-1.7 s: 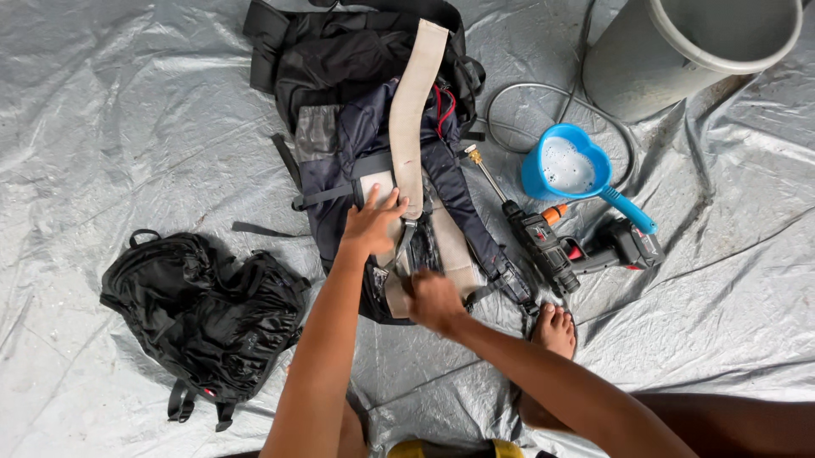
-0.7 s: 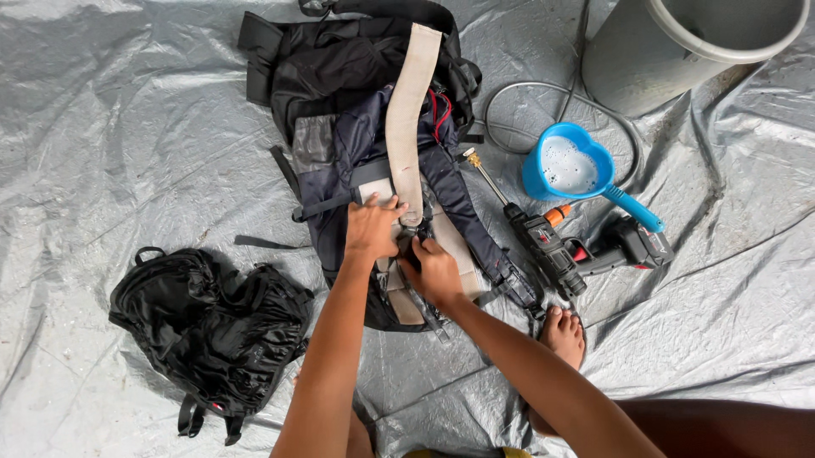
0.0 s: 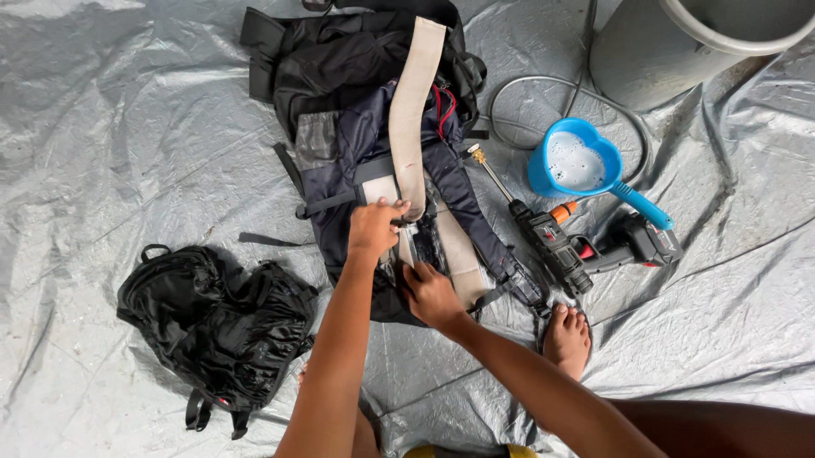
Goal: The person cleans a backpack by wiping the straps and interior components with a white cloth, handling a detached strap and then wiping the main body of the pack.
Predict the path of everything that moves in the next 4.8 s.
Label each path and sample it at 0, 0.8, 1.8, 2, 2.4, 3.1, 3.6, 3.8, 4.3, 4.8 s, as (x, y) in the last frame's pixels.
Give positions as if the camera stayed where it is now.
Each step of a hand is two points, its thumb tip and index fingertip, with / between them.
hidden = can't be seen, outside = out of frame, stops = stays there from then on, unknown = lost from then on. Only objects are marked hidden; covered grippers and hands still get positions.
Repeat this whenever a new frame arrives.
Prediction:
small dark scrub brush: (410, 276) (427, 292) (421, 238) (416, 280) (466, 201) (560, 144) (451, 198) (427, 252) (429, 234) (431, 201)
left hand: (393, 225)/(410, 205) (398, 226)/(411, 205) (397, 225)/(411, 201) (396, 226)/(411, 204) (422, 242)/(409, 226) (445, 281)/(430, 222) (436, 280)/(403, 213) (425, 270)/(407, 214) (426, 281)/(406, 212) (428, 283)/(404, 213)
right hand: (406, 289)/(404, 265) (425, 307)/(416, 289) (415, 254)/(413, 233) (408, 297)/(403, 279) (453, 210)/(462, 189) (559, 159)/(566, 144) (435, 209)/(444, 180) (412, 263)/(416, 242) (414, 235)/(423, 218) (417, 204)/(426, 186)

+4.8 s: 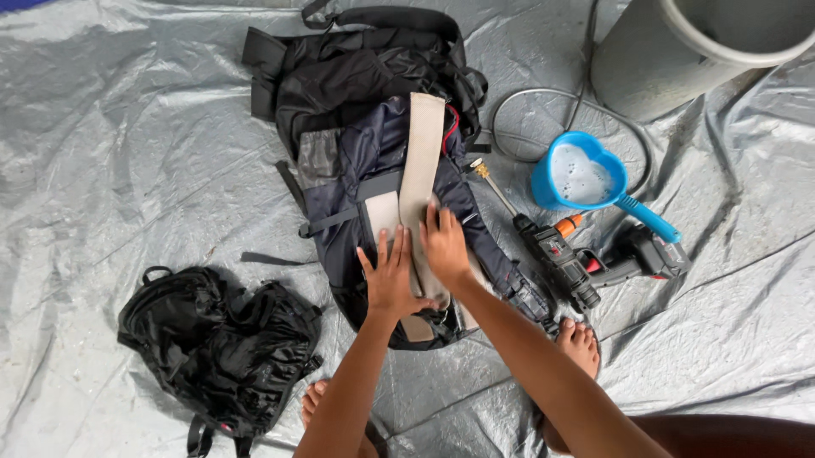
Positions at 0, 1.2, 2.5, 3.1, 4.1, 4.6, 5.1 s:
small dark scrub brush: (436, 219) (418, 210) (435, 208) (437, 249) (439, 228) (436, 262) (433, 244)
left hand: (433, 301)/(408, 231) (435, 300)/(403, 233) (436, 301)/(412, 229) (423, 288)/(413, 233) (419, 273)/(415, 230) stops
right hand: (421, 222)/(429, 204) (397, 219)/(404, 197) (417, 213)/(426, 194) (419, 253)/(424, 232) (423, 230)/(433, 214) (421, 262)/(429, 243) (411, 248)/(420, 229)

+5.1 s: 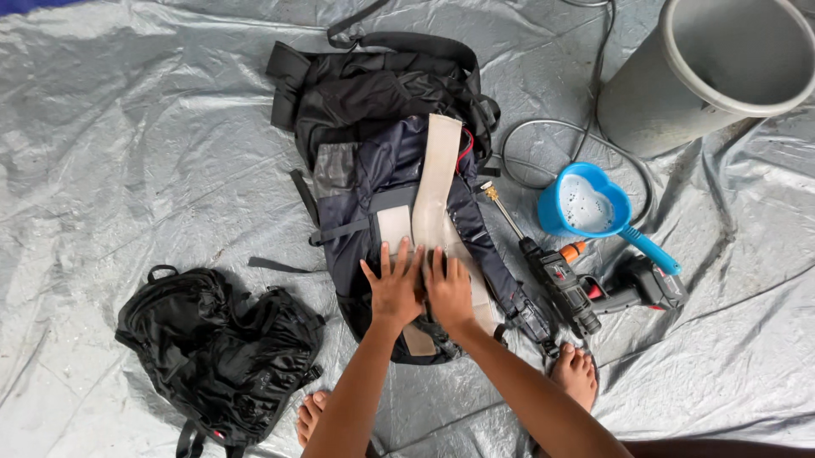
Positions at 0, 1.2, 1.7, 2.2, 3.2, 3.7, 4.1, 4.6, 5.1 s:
small dark scrub brush: (442, 265) (442, 243) (447, 227) (442, 276) (438, 254) (437, 264) (434, 257) (427, 230) (435, 231)
left hand: (422, 296)/(422, 246) (429, 296)/(419, 253) (434, 297)/(422, 251) (413, 287)/(406, 259) (424, 302)/(411, 267) (417, 298)/(421, 252) (410, 294)/(418, 245) (422, 296)/(415, 243) (419, 296)/(413, 239)
right hand: (419, 267)/(431, 249) (429, 244)/(440, 226) (430, 229)/(441, 210) (429, 280)/(436, 254) (429, 260)/(435, 235) (424, 271)/(430, 250) (422, 262)/(427, 242) (414, 234)/(422, 216) (421, 235)/(429, 217)

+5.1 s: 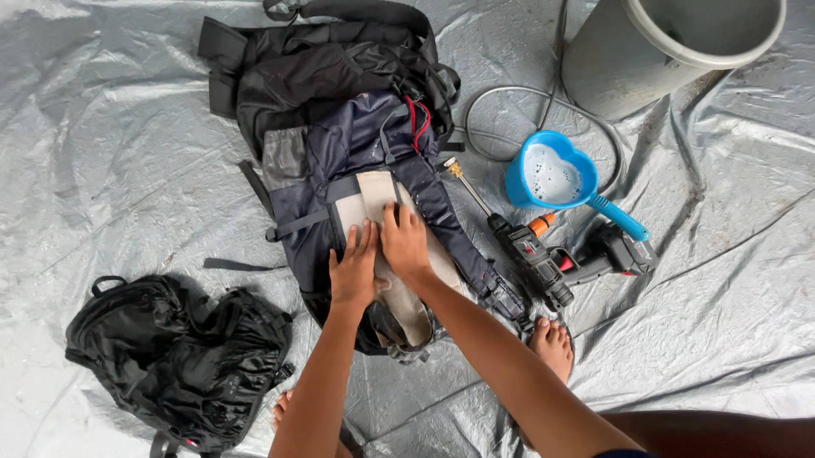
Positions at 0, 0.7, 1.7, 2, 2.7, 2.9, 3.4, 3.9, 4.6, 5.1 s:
small dark scrub brush: (396, 215) (393, 186) (409, 261) (392, 196) (394, 197) (401, 258) (391, 198) (395, 212) (384, 179) (400, 228)
left hand: (386, 283)/(374, 225) (388, 283)/(377, 225) (383, 280)/(376, 226) (387, 286)/(377, 226) (392, 282)/(380, 226) (398, 270)/(371, 222) (387, 285)/(378, 223) (389, 279)/(377, 225) (390, 280)/(380, 225) (396, 283)/(383, 229)
right hand: (382, 220)/(388, 201) (378, 190)/(387, 172) (396, 265)/(401, 245) (381, 203)/(386, 181) (386, 203)/(389, 182) (392, 264)/(392, 243) (375, 210)/(383, 187) (383, 217)/(387, 198) (375, 187)/(378, 166) (388, 234)/(391, 218)

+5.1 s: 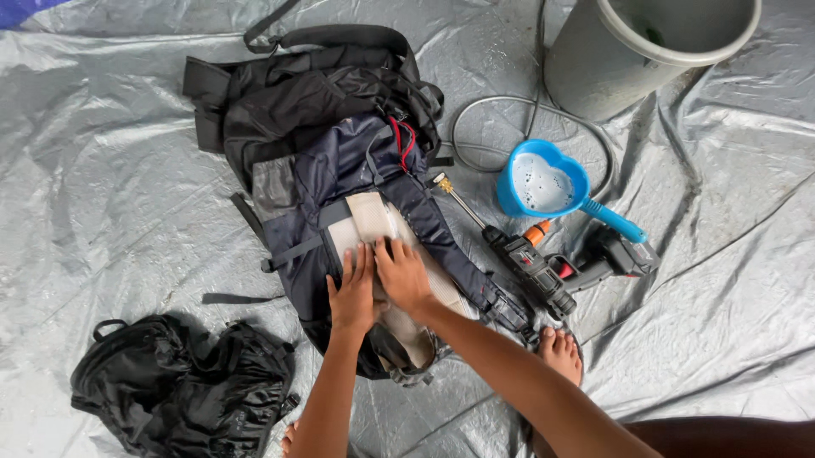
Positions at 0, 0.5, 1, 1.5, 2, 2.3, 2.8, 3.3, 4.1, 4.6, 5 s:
small dark scrub brush: (388, 248) (383, 260) (374, 235) (360, 201) (369, 213) (377, 244) (374, 210) (379, 220) (378, 238) (369, 210) (392, 268)
left hand: (391, 302)/(372, 249) (385, 297)/(367, 250) (385, 302)/(366, 250) (383, 300)/(357, 250) (383, 300)/(361, 252) (381, 299)/(360, 251) (387, 300)/(357, 247) (386, 304)/(363, 253) (382, 301)/(354, 246) (385, 300)/(358, 247) (386, 290)/(360, 249)
right hand: (376, 256)/(378, 238) (375, 269)/(370, 250) (362, 245)/(364, 225) (356, 207)/(351, 190) (360, 222)/(358, 204) (367, 253)/(365, 232) (366, 220)/(366, 198) (370, 228)/(369, 209) (367, 245)/(368, 227) (361, 216)/(360, 198) (384, 276)/(381, 256)

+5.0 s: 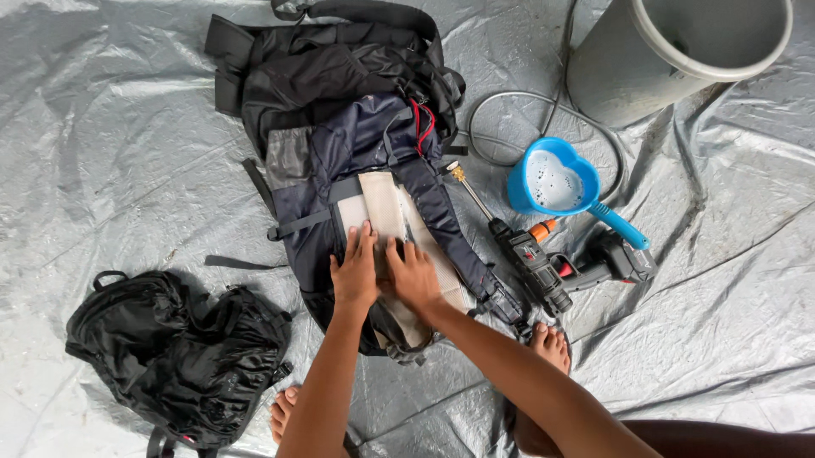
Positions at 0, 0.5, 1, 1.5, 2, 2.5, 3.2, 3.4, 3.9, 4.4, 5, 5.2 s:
small dark scrub brush: (400, 251) (396, 257) (370, 194) (362, 169) (410, 262) (397, 252) (391, 248) (403, 276) (397, 271) (400, 254) (398, 254) (399, 278)
left hand: (390, 273)/(369, 230) (388, 274)/(369, 228) (390, 280)/(367, 229) (389, 282)/(375, 236) (387, 275)/(377, 236) (379, 279)/(376, 236) (377, 283)/(372, 232) (366, 279)/(378, 233) (369, 280)/(377, 233) (388, 305)/(383, 247) (386, 292)/(379, 248) (367, 287)/(377, 246)
right hand: (391, 258)/(390, 238) (388, 266)/(384, 244) (365, 202)/(358, 183) (363, 174)/(350, 160) (396, 269)/(402, 250) (387, 261)/(387, 240) (382, 255)/(383, 236) (391, 286)/(394, 266) (390, 281)/(391, 260) (388, 262)/(394, 243) (386, 260)/(392, 243) (384, 298)/(392, 269)

